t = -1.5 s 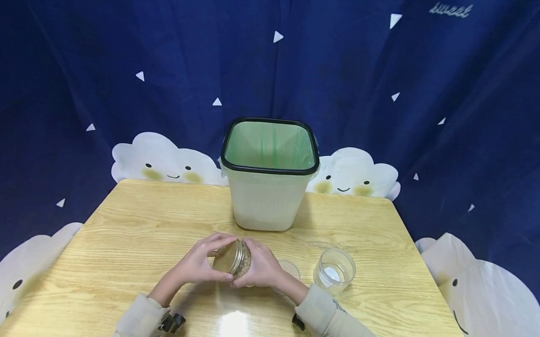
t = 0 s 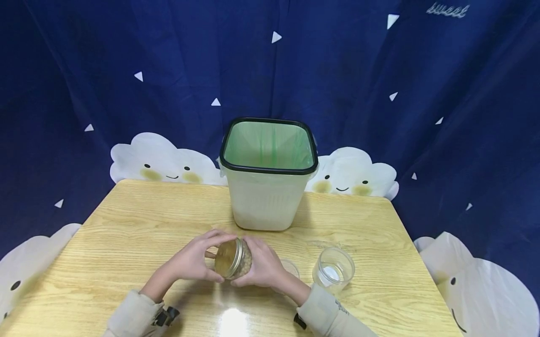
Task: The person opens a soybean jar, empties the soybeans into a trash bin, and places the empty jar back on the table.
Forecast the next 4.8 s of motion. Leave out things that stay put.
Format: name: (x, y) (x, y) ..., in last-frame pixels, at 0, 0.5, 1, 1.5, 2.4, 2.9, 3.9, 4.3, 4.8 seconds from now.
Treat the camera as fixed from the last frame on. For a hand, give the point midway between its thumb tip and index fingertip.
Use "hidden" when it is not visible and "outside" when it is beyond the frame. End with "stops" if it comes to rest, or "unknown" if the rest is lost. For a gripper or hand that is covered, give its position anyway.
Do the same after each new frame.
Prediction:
left hand: (232, 258) (235, 251) (234, 257) (237, 250) (238, 251) (236, 259) (235, 258) (237, 257) (235, 247)

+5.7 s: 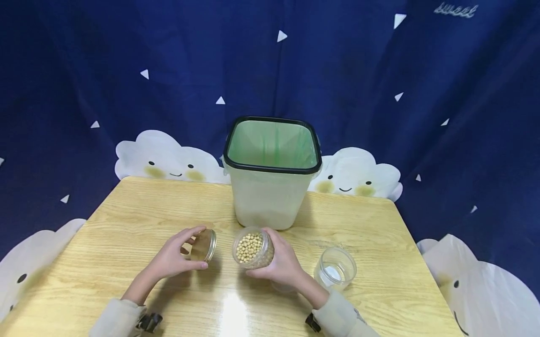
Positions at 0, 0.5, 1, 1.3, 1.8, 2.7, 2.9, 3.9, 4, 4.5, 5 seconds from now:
clear plastic jar: (254, 249) (261, 248) (266, 247) (265, 248) (267, 249) (271, 245) (272, 243) (276, 239) (277, 238) (293, 223) (308, 203)
round metal jar lid: (203, 245) (198, 256) (197, 260) (196, 262) stops
soybeans: (250, 248) (256, 246) (261, 244) (261, 246) (263, 248) (268, 241) (269, 239) (274, 234) (275, 234) (291, 219) (305, 200)
left hand: (209, 245) (203, 254) (201, 259) (201, 259) (200, 242) (207, 179) (210, 168) (233, 145) (234, 146) unknown
right hand: (255, 250) (261, 249) (266, 248) (266, 249) (267, 250) (271, 244) (272, 242) (277, 237) (277, 236) (293, 222) (308, 202)

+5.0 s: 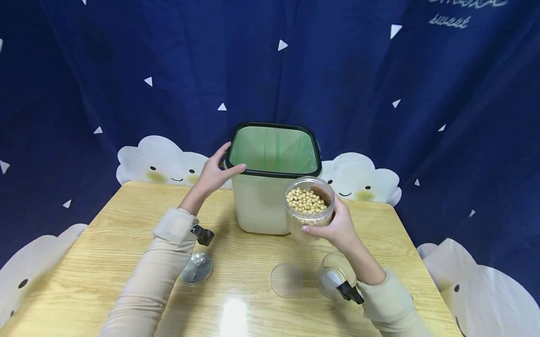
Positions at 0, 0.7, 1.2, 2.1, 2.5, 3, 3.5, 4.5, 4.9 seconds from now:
clear plastic jar: (309, 207) (327, 164) (326, 143) (319, 124) (322, 119) (322, 114) (317, 121) (309, 126) (307, 127)
soybeans: (306, 203) (322, 162) (323, 145) (310, 132) (304, 129) (299, 132) (291, 148) hidden hidden
right hand: (309, 205) (327, 164) (326, 141) (320, 126) (322, 119) (324, 115) (318, 123) (309, 124) (308, 125)

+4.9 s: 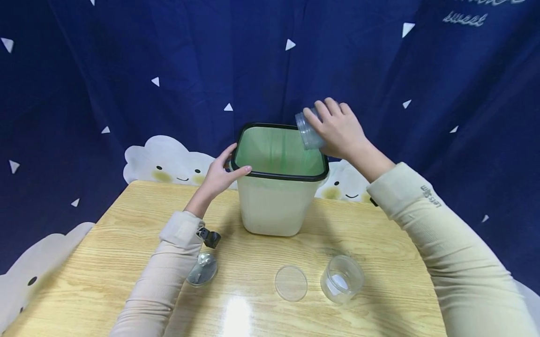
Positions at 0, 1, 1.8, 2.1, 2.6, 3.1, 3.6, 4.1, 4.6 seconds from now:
clear plastic jar: (315, 128) (320, 135) (315, 161) (310, 172) (303, 190) (295, 207) (285, 228) (278, 240) (271, 248)
right hand: (316, 126) (323, 137) (318, 162) (312, 173) (306, 191) (299, 206) (287, 228) (280, 240) (274, 249)

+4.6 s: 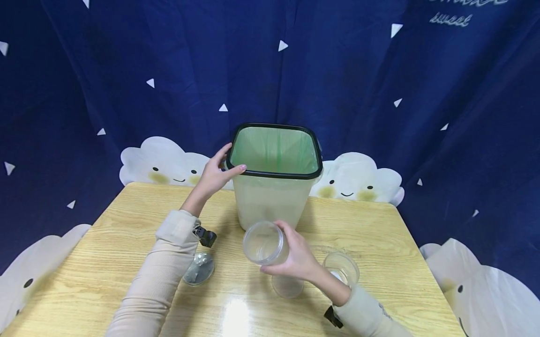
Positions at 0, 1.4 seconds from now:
clear plastic jar: (267, 245) (247, 269)
right hand: (270, 246) (248, 266)

